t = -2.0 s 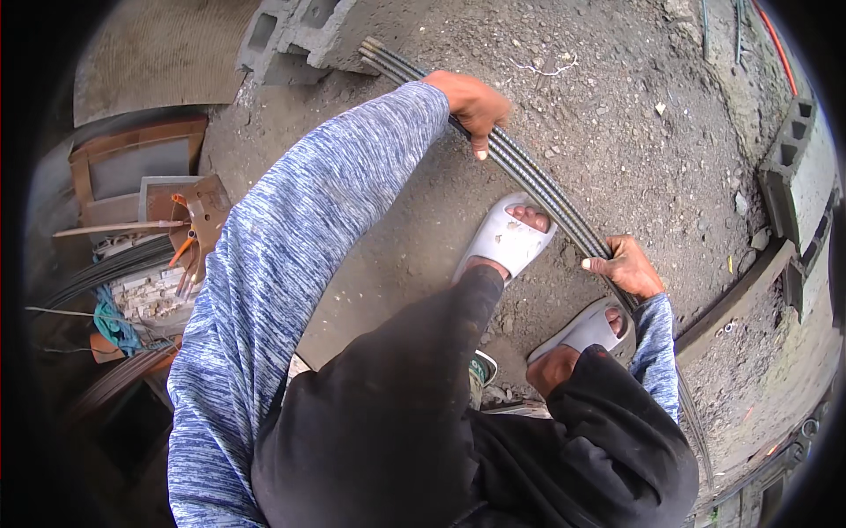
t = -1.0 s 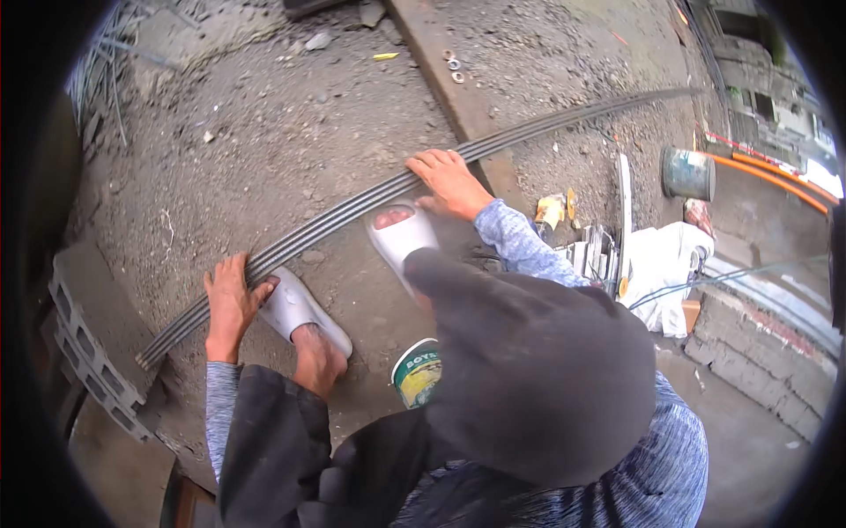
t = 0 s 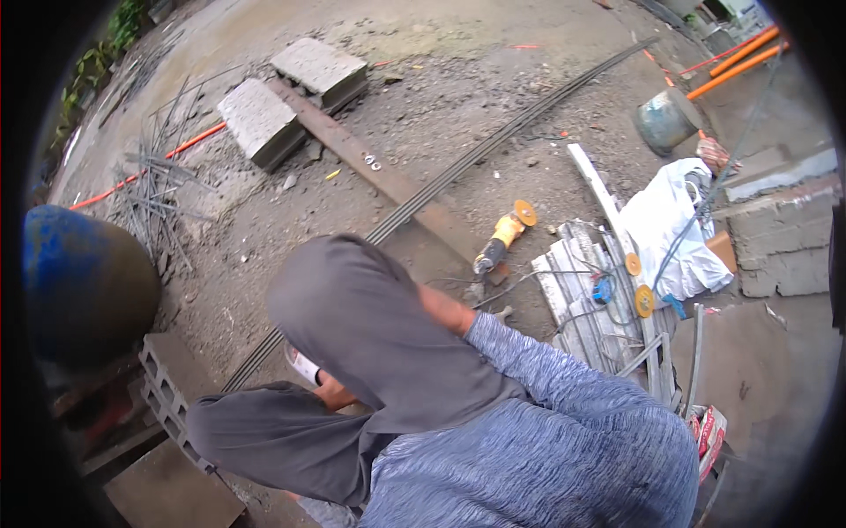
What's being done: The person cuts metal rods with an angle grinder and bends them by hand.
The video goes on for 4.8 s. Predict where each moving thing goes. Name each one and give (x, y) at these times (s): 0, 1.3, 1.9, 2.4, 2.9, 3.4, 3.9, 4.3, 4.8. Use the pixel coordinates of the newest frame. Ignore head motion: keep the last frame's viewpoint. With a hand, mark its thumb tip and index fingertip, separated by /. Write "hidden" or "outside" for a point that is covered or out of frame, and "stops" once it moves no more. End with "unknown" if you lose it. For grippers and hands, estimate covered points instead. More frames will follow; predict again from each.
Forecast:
yellow angle grinder: (504, 235) (504, 235) (503, 236) (519, 227) (510, 186) (522, 196) (525, 185) (516, 200) (504, 206)
left hand: (246, 426)/(247, 419) (192, 485)/(206, 461) (182, 434)/(181, 426) (203, 374)/(194, 330) (549, 292)/(507, 258) (504, 255)/(508, 282) (491, 283)/(472, 255) (496, 287)/(476, 255) (304, 292)/(283, 237)
right hand: (399, 309)/(383, 283) (486, 258)/(475, 269) (491, 229)/(492, 233) (546, 229)/(489, 213) (517, 207)/(496, 187) (512, 190)/(499, 192) (505, 176)/(508, 174) (499, 187)/(502, 188) (485, 217)/(489, 213)

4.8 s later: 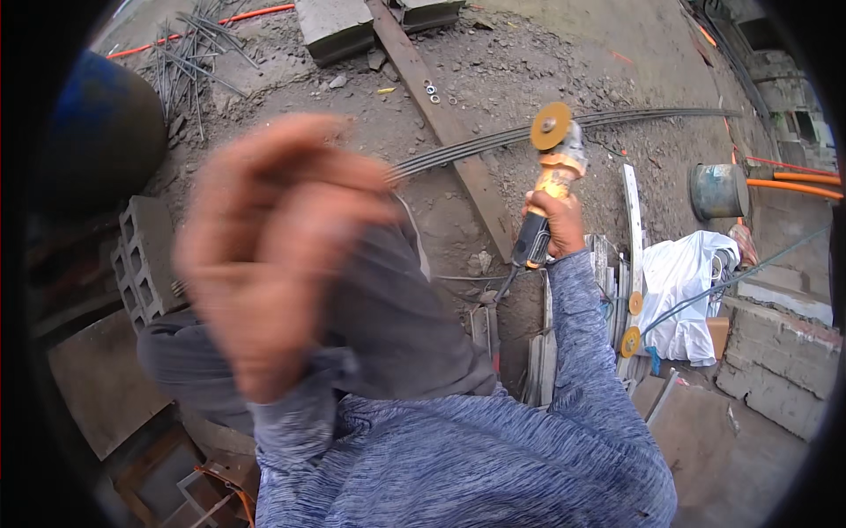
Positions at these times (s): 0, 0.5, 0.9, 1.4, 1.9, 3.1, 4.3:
bundle of steel rebar rods: (431, 158) (423, 164) (423, 167) stops
yellow angle grinder: (550, 191) (487, 175) (481, 170) (478, 169) (479, 167) (478, 167) (483, 176)
left hand: (334, 205)/(331, 124) (350, 205)/(327, 185) (346, 213)/(330, 202) stops
right hand: (529, 194)/(532, 192) (479, 199)/(485, 192) (477, 193)/(482, 187) (473, 191)/(479, 184) (474, 190)/(480, 183) (474, 191)/(480, 186) (480, 201)/(486, 195)

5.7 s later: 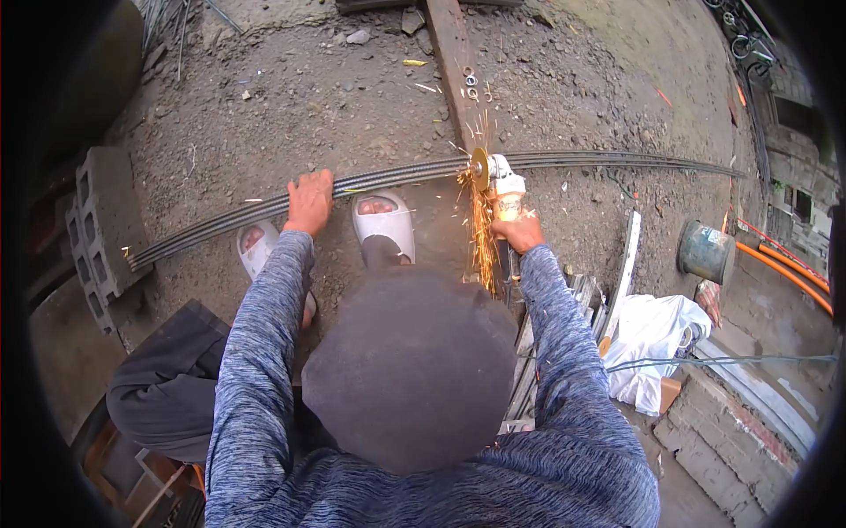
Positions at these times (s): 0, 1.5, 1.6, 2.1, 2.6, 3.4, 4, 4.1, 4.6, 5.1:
right hand: (493, 225)/(499, 220) (490, 208)/(496, 205) (491, 207)/(496, 205) (492, 222)/(497, 217) (492, 231)/(498, 225) (490, 216)/(497, 212) (491, 214)/(497, 209) (491, 216)/(496, 210) (491, 225)/(497, 221) (493, 230)/(500, 224)

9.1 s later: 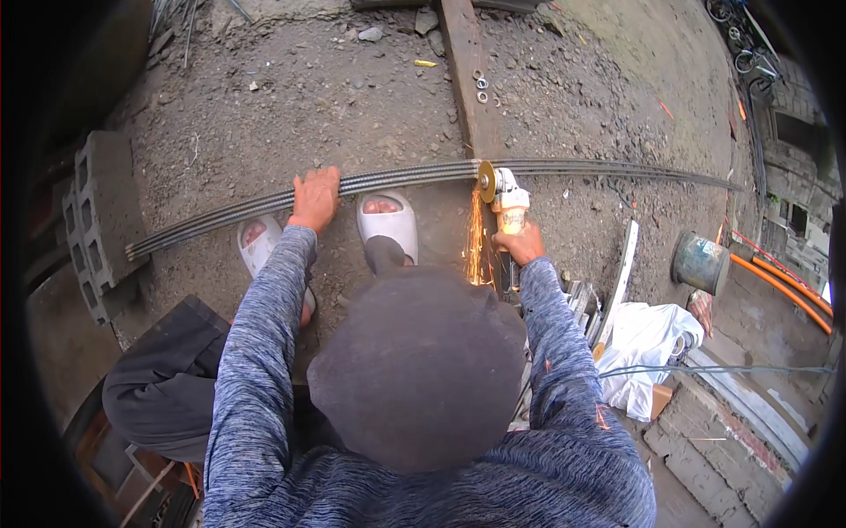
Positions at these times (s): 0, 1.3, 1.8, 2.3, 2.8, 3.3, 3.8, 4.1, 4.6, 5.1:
yellow angle grinder: (510, 218) (509, 212) (509, 207) (513, 197) (510, 197) (510, 212) (512, 201) stops
right hand: (495, 236)/(502, 229) (494, 230)/(500, 225) (493, 225)/(498, 220) (494, 214)/(500, 210) (494, 215)/(500, 212) (496, 229)/(501, 223) (493, 219)/(500, 214) stops

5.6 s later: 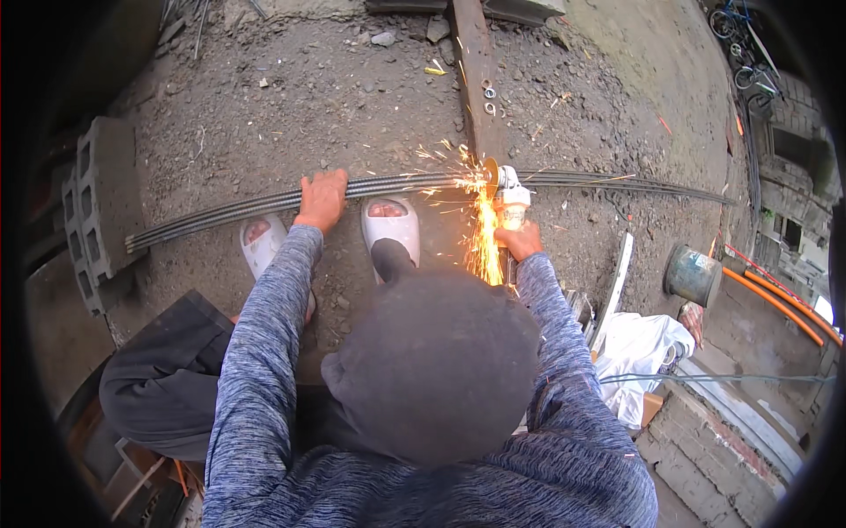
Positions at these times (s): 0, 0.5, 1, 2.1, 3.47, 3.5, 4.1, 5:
bundle of steel rebar rods: (443, 181) (444, 176) (612, 335) (612, 335) (612, 335) (612, 335) (612, 335) (490, 187)
yellow angle grinder: (513, 216) (523, 244) (596, 257) (555, 282) (527, 252) (527, 251) (544, 257) (544, 257)
left hand: (341, 198)/(339, 184) (346, 198)/(341, 178) (608, 195)/(573, 117) (564, 411)/(567, 367) (58, 332)/(61, 316) (58, 334)/(61, 318) (67, 306)/(71, 296) (279, 193)/(268, 184)
right hand: (498, 232)/(503, 228) (507, 257)/(512, 254) (596, 251)/(584, 244) (553, 271)/(545, 265) (528, 244)/(520, 242) (527, 243)/(518, 242) (533, 241)/(541, 243) (501, 164)/(506, 161)

